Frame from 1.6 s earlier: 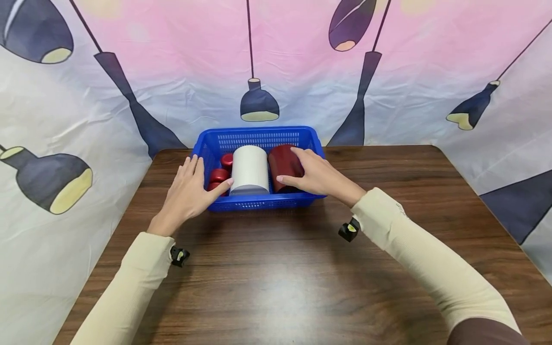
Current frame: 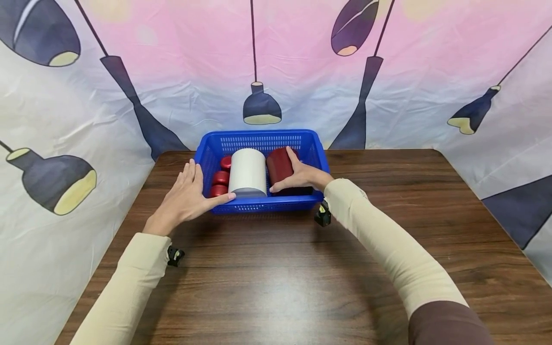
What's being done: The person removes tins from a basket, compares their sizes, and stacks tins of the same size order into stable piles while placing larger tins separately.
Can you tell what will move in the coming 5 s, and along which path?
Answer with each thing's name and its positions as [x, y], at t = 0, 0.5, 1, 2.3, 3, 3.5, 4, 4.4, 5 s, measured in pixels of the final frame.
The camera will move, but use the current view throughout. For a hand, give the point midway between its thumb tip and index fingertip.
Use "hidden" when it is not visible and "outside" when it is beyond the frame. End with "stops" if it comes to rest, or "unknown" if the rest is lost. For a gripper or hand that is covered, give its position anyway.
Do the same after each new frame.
large dark red tin: [285, 170] [286, 170] [292, 157] [359, 135] [360, 148] [360, 152] [360, 155] stops
right hand: [273, 165] [273, 165] [279, 144] [351, 129] [348, 147] [348, 151] [347, 155] [347, 159] [350, 162]

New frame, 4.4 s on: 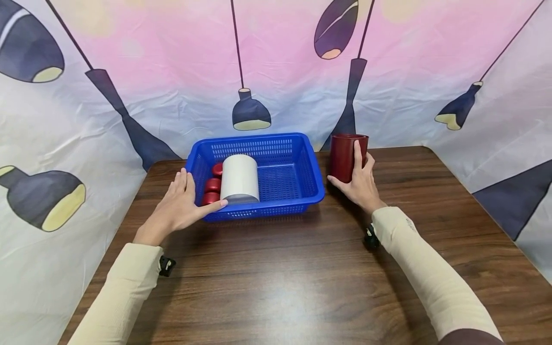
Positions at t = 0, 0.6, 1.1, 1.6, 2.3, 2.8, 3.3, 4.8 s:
right hand: [337, 160] [340, 163] [341, 164] [341, 164] [346, 165] [349, 167] [353, 165] [268, 162]

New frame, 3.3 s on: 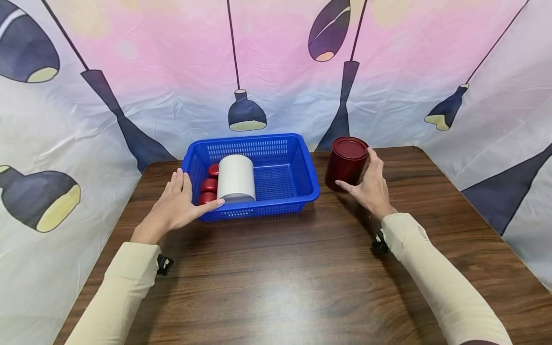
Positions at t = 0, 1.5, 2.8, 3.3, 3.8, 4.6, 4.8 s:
large white tin: [236, 179] [236, 179] [235, 178] [234, 178] [234, 178] [241, 175] [244, 170]
right hand: [346, 165] [264, 162] [228, 169] [225, 170] [225, 171] [233, 163] [236, 157]

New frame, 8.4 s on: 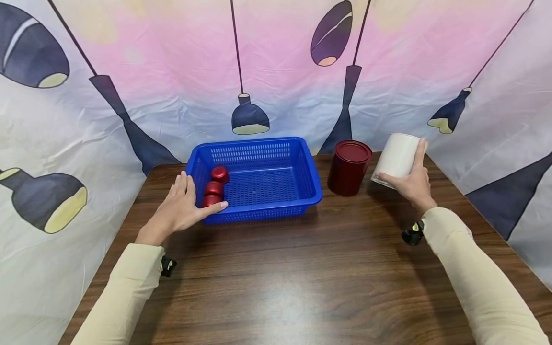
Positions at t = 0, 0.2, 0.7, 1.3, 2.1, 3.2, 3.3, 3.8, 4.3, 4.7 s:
large white tin: [398, 161] [395, 161] [392, 164] [392, 165] [392, 165] [391, 168] stops
right hand: [397, 156] [392, 158] [389, 162] [389, 165] [387, 167] [391, 172] [391, 173] [394, 173] [402, 168] [396, 151]

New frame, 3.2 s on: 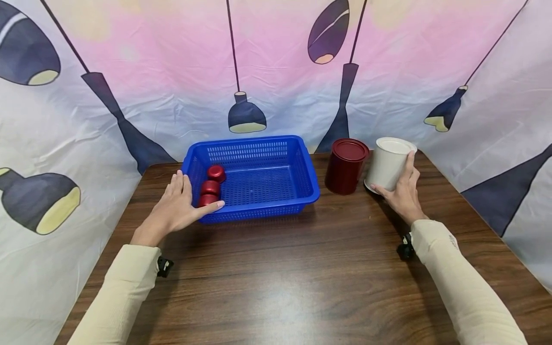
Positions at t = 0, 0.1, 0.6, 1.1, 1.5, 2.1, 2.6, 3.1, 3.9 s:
right hand: [388, 170] [388, 171] [391, 172] [399, 166] [393, 149] [324, 135] [260, 150] [231, 168] [207, 194]

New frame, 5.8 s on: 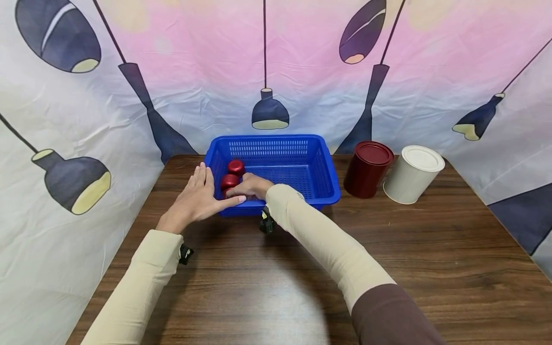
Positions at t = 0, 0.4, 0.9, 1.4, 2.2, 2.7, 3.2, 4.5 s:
small red tin: [230, 194] [237, 192] [250, 188] [268, 177] [305, 160] [334, 161] [357, 177] [367, 213]
right hand: [225, 193] [229, 193] [242, 185] [261, 177] [298, 159] [326, 162] [350, 178] [359, 214]

